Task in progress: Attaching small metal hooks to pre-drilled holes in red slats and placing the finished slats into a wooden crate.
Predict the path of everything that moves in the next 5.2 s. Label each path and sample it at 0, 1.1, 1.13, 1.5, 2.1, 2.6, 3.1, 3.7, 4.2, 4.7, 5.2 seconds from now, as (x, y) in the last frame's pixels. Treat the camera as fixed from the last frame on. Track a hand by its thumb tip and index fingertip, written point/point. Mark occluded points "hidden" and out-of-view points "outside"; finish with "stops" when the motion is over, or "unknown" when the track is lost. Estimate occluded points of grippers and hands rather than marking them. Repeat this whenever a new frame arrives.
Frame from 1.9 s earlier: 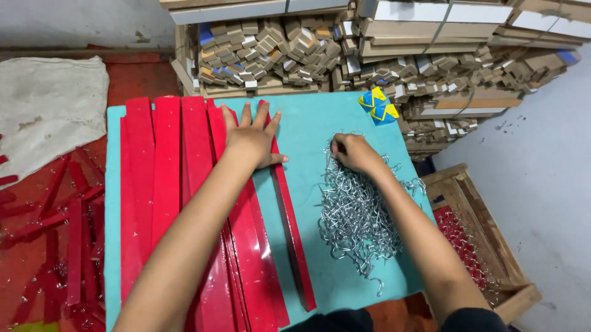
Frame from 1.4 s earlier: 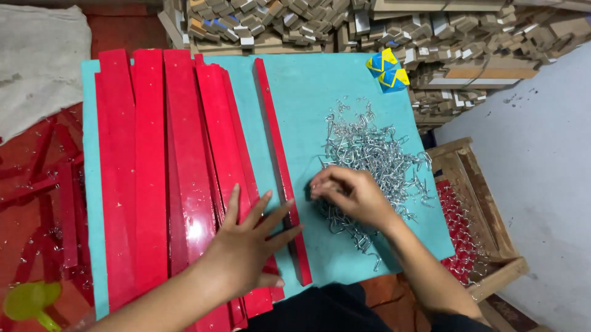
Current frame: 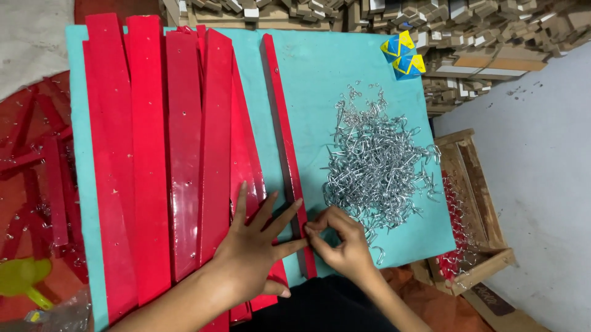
red slat with drilled holes: (289, 155) (289, 163) (288, 162) (288, 163) (288, 162) (284, 168) (289, 163) (289, 157) (284, 152) stops
left hand: (287, 299)/(308, 242) (289, 284)/(309, 249) (290, 284)/(310, 248) (286, 271)/(311, 247) (294, 239)/(300, 196) (215, 177)/(150, 128) (191, 176)/(139, 122) (267, 185)/(247, 121) (295, 235)/(319, 205) (295, 237)/(316, 203) (287, 238)/(314, 202)
right hand: (308, 230)/(316, 234) (303, 229)/(316, 236) (302, 229)/(316, 235) (301, 230)/(317, 237) (305, 236)/(307, 234) (296, 237)/(299, 230) (307, 238)/(307, 236) (305, 236)/(318, 236) (303, 234)/(306, 234) (300, 225)/(313, 236) (300, 230)/(303, 226)

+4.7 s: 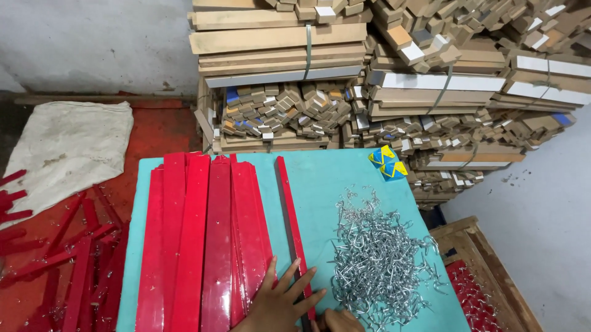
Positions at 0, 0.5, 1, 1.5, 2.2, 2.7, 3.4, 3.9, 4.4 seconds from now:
red slat with drilled holes: (295, 240) (294, 240) (297, 249) (299, 247) (289, 248) (289, 244) (287, 253) stops
metal hook: hidden hidden hidden hidden hidden (389, 222) (339, 247) (301, 255) (287, 235)
left hand: (307, 331)/(326, 292) (300, 330)/(324, 292) (300, 330)/(321, 291) (294, 331)/(321, 290) (288, 329)/(302, 281) (294, 315)/(304, 268) (323, 282)/(316, 241) (305, 263)/(310, 247) (287, 237)/(292, 226)
right hand: (312, 317)/(325, 329) (312, 321)/(315, 317) (315, 323)/(315, 321) (309, 322)/(315, 329) (388, 244)/(391, 235) (383, 224)/(398, 230) (357, 237)/(358, 240) (323, 259)/(322, 244) (304, 227)/(293, 229)

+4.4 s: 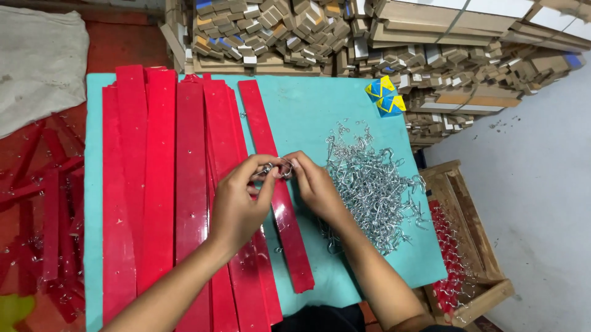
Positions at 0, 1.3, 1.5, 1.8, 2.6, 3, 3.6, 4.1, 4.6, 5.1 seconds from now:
red slat with drilled holes: (277, 189) (277, 189) (277, 189) (275, 191) (277, 185) (277, 185) (277, 185) (271, 178) stops
metal hook: hidden hidden hidden hidden hidden (299, 155) (296, 126) (276, 120) (268, 129) (267, 122)
metal hook: (275, 170) (272, 165) (275, 164) (276, 162) (289, 166) (291, 164) (290, 177) (279, 176) (278, 180) (283, 183)
left hand: (276, 171)/(281, 159) (275, 169)/(280, 160) (274, 169)/(280, 158) (269, 167)/(276, 156) (288, 174)/(282, 163) (288, 176)/(282, 170) (286, 187)/(279, 191) (289, 201)/(283, 200) (290, 204)/(283, 201) (284, 192)/(280, 190)
right hand: (294, 162)/(281, 165) (288, 171)/(285, 170) (282, 174)/(282, 166) (281, 188)/(282, 169) (298, 177)/(290, 171) (306, 156)/(307, 153) (282, 131)/(284, 130) (268, 120)/(272, 124) (262, 128)/(269, 129) (259, 131)/(275, 128)

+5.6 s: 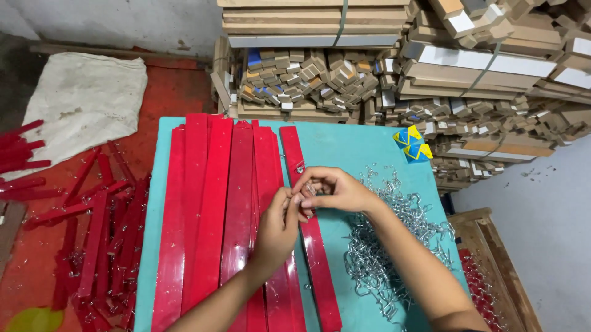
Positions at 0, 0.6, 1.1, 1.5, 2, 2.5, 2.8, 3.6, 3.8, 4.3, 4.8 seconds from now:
metal hook: (309, 189) (300, 133) (302, 132) (301, 132) (299, 132) (288, 131) stops
metal hook: hidden hidden hidden hidden hidden hidden hidden hidden (387, 219) (350, 246) (327, 251)
left hand: (296, 198)/(304, 199) (322, 242)/(314, 202) (321, 249)/(313, 204) (321, 248)/(313, 204) (321, 249)/(312, 205) (319, 249)/(312, 204) (318, 247)/(312, 202) (313, 254)/(315, 210) (314, 255)/(315, 211) (311, 262)/(318, 217) (308, 277)/(318, 227)
right hand: (301, 204)/(291, 189) (302, 131)/(300, 129) (301, 127)/(300, 127) (301, 128)/(299, 128) (305, 126)/(297, 130) (293, 130)/(291, 135) (290, 131)/(289, 133) (388, 230)/(391, 224) (385, 224)/(390, 225) (354, 248)/(364, 246) (331, 248)/(337, 262)

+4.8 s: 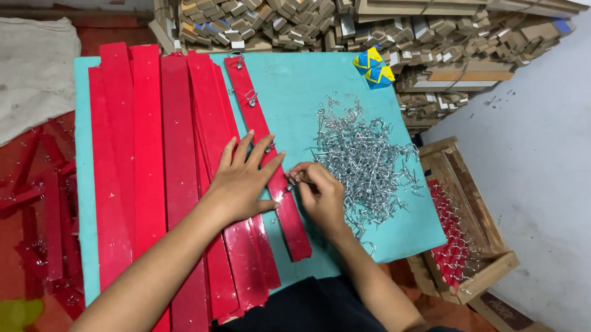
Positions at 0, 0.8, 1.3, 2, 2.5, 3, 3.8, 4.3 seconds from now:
metal hook: (293, 182) (295, 184) (294, 184) (294, 184) (284, 188) (280, 197) stops
metal hook: hidden hidden hidden hidden hidden hidden (344, 238) (319, 230)
left hand: (274, 208)/(279, 157) (274, 207)/(278, 156) (274, 207)/(278, 156) (275, 207)/(278, 156) (286, 219)/(282, 144) (281, 205)/(280, 144) (283, 204)/(280, 151) (281, 205)/(280, 154)
right hand: (295, 176)/(301, 188) (296, 173)/(305, 187) (296, 171)/(304, 188) (297, 171)/(305, 188) (281, 197)/(288, 201) (283, 204)/(286, 194) (351, 247)/(351, 237) (314, 250)/(309, 232)

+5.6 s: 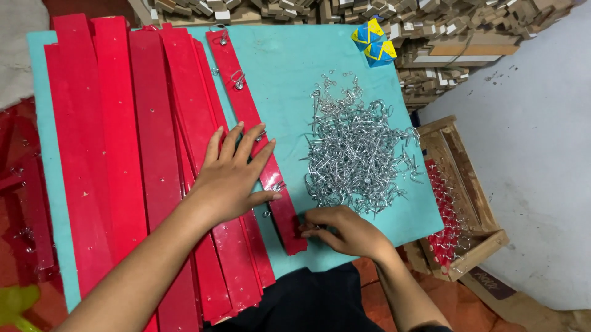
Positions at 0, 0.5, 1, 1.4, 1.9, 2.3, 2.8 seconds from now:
red slat with drilled holes: (256, 138) (257, 139) (255, 143) (259, 143) (265, 147) (297, 124) (478, 160)
metal hook: (309, 227) (304, 232) (299, 237) (295, 240) stops
left hand: (275, 199)/(271, 146) (280, 197)/(273, 143) (280, 198)/(276, 146) (280, 196)/(279, 143) (281, 162)/(274, 111) (258, 143)/(248, 98) (260, 168)/(268, 143)
right hand: (304, 233)/(305, 236) (301, 246)/(285, 240) (293, 245)/(288, 238) (293, 209)/(295, 202) (273, 208)/(289, 196) (324, 202)/(313, 192) (466, 189)/(453, 178)

